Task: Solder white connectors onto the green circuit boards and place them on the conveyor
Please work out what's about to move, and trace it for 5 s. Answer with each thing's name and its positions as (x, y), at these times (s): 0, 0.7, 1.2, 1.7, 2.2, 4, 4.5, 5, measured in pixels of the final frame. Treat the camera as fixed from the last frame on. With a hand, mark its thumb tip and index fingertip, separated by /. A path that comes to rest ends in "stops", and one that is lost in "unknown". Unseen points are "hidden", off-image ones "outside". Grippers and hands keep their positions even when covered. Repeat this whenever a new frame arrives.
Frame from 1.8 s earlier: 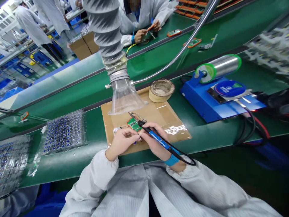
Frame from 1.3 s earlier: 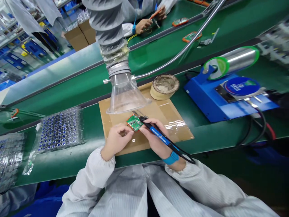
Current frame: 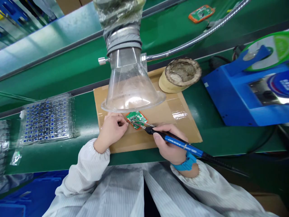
blue soldering iron: (174, 140) (174, 141) (218, 130) (209, 137) (173, 141) (184, 143) (184, 144) (180, 144)
green circuit board in orange housing: (137, 119) (137, 120) (138, 120) (138, 118) (137, 118) (94, 96) (64, 68) (64, 68)
green circuit board in orange housing: (201, 13) (201, 13) (201, 13) (201, 13) (201, 13) (201, 13) (138, 57) (101, 83)
left hand: (126, 123)/(126, 129) (126, 123)/(126, 129) (126, 123)/(126, 129) (126, 125)/(126, 129) (126, 124)/(126, 129) (85, 87)/(82, 91) unknown
right hand: (152, 132)/(153, 131) (152, 132)/(153, 131) (198, 118)/(197, 115) (191, 126)/(189, 121) (154, 134)/(154, 133) (166, 134)/(165, 132) stops

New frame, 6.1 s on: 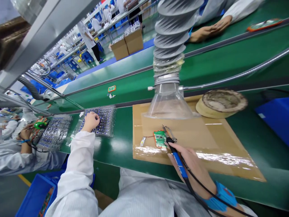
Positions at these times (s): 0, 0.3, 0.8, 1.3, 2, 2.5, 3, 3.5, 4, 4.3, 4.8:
blue soldering iron: (177, 160) (181, 156) (191, 153) (189, 152) (195, 158) (198, 163) (194, 163) (192, 163) (195, 164) (194, 163) (201, 163)
small blue component: (97, 118) (109, 116) hidden hidden hidden hidden hidden hidden hidden hidden hidden
left hand: (98, 120)/(98, 120) (108, 117)/(108, 119) (164, 146)/(160, 146) (164, 147)/(164, 149) (152, 136)/(151, 141) (150, 139)/(148, 142) stops
right hand: (170, 154)/(167, 143) (171, 151)/(171, 141) (171, 147)/(178, 139) (167, 142)/(174, 137) (174, 146)/(178, 140) (178, 153)/(179, 151) (175, 152)/(175, 151) (173, 153)/(174, 151) (175, 152)/(175, 151) (175, 152)/(175, 151) (179, 153)/(180, 150)

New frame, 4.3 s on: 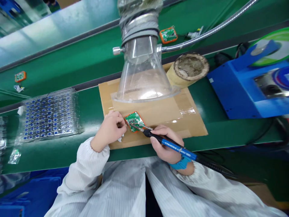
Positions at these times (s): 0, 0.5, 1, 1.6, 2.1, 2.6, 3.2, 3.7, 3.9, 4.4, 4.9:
blue soldering iron: (169, 143) (174, 142) (198, 140) (206, 138) (202, 135) (206, 139) (161, 140) (149, 139) (151, 141) (150, 138) (158, 136)
green circuit board in orange housing: (135, 121) (136, 121) (141, 124) (36, 71) stops
green circuit board in orange housing: (168, 35) (168, 35) (168, 35) (168, 35) outside (172, 52) (141, 132) (135, 139) (139, 137) (142, 135) (150, 130)
small blue component: hidden hidden hidden hidden hidden hidden hidden (50, 118) (44, 120) (121, 128) hidden
left hand: (123, 126)/(123, 131) (123, 126)/(122, 130) (124, 129)/(123, 132) (81, 63)/(81, 62) (145, 53)/(149, 39) unknown
right hand: (150, 136)/(151, 135) (154, 135)/(155, 132) (175, 130)/(175, 127) (183, 129)/(186, 126) (182, 129)/(188, 123) (182, 130)/(188, 124) (146, 133)/(146, 124) (139, 135)/(138, 124) (140, 134)/(139, 125) (141, 132)/(141, 123) (146, 128)/(147, 120)

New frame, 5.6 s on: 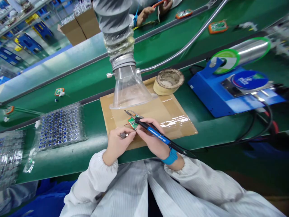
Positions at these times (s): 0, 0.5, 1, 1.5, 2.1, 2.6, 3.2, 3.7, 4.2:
blue soldering iron: (154, 131) (157, 133) (172, 136) (169, 137) (167, 138) (166, 139) (166, 140) (180, 134) (193, 106)
green circuit board in orange housing: (135, 122) (135, 123) (137, 123) (138, 124) (139, 125) (140, 125) (140, 126) (140, 126) (139, 123)
left hand: (135, 132)/(135, 135) (130, 128)/(130, 131) (127, 127)/(128, 131) stops
right hand: (137, 129)/(140, 122) (141, 129)/(144, 122) (155, 132)/(154, 128) (153, 133)/(152, 130) (150, 133)/(150, 131) (149, 134)/(149, 132) (150, 134)/(149, 132) (162, 129)/(162, 126) (168, 106)/(167, 101)

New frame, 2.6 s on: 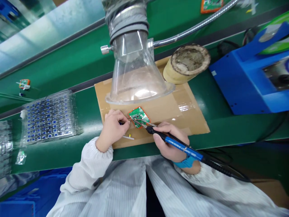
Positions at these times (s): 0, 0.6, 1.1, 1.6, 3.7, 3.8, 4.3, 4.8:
blue soldering iron: (174, 142) (174, 143) (194, 137) (220, 102) (191, 134) (187, 133) (147, 139) (147, 136)
green circuit board in orange housing: (139, 117) (140, 117) (139, 117) (139, 127) (16, 88) stops
green circuit board in orange housing: (211, 5) (211, 5) (211, 5) (211, 5) (103, 72) (95, 82) (125, 122) (128, 123)
left hand: (127, 122)/(127, 127) (127, 121)/(127, 127) (127, 121)/(127, 126) (127, 122)/(126, 126) (104, 75)/(102, 76) (97, 92)/(96, 97) (88, 125)/(98, 121) (49, 128)/(53, 129)
right hand: (153, 134)/(153, 131) (154, 134)/(154, 132) (170, 129)/(171, 125) (182, 101)/(181, 93) (172, 124)/(175, 118) (171, 125)/(173, 119) (138, 134)/(134, 125) (140, 133)/(135, 122)

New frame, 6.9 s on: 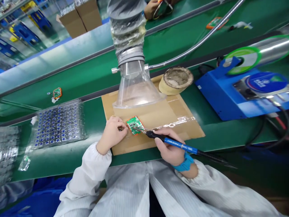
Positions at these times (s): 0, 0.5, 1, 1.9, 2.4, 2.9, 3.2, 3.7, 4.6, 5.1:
blue soldering iron: (172, 142) (164, 146) (165, 146) (166, 147) (199, 127) (207, 104) (203, 93) (189, 100) stops
green circuit board in orange housing: (135, 125) (135, 125) (135, 124) (135, 124) (133, 125) (131, 127) (128, 129) (111, 117) (78, 84) (78, 84)
left hand: (126, 128)/(126, 132) (126, 129)/(125, 132) (126, 128)/(125, 133) (126, 129)/(126, 133) (126, 129)/(125, 133) (125, 131)/(124, 135) (121, 130)/(119, 132) (107, 112)/(104, 114) (112, 111)/(110, 106) (104, 113)/(105, 110)
right hand: (155, 137)/(154, 135) (149, 139)/(148, 137) (149, 139)/(148, 137) (150, 139)/(149, 136) (178, 119)/(179, 117) (188, 96)/(194, 90) (196, 82)/(195, 78) (159, 108)/(165, 101) (132, 146)/(125, 135) (131, 152)/(128, 154)

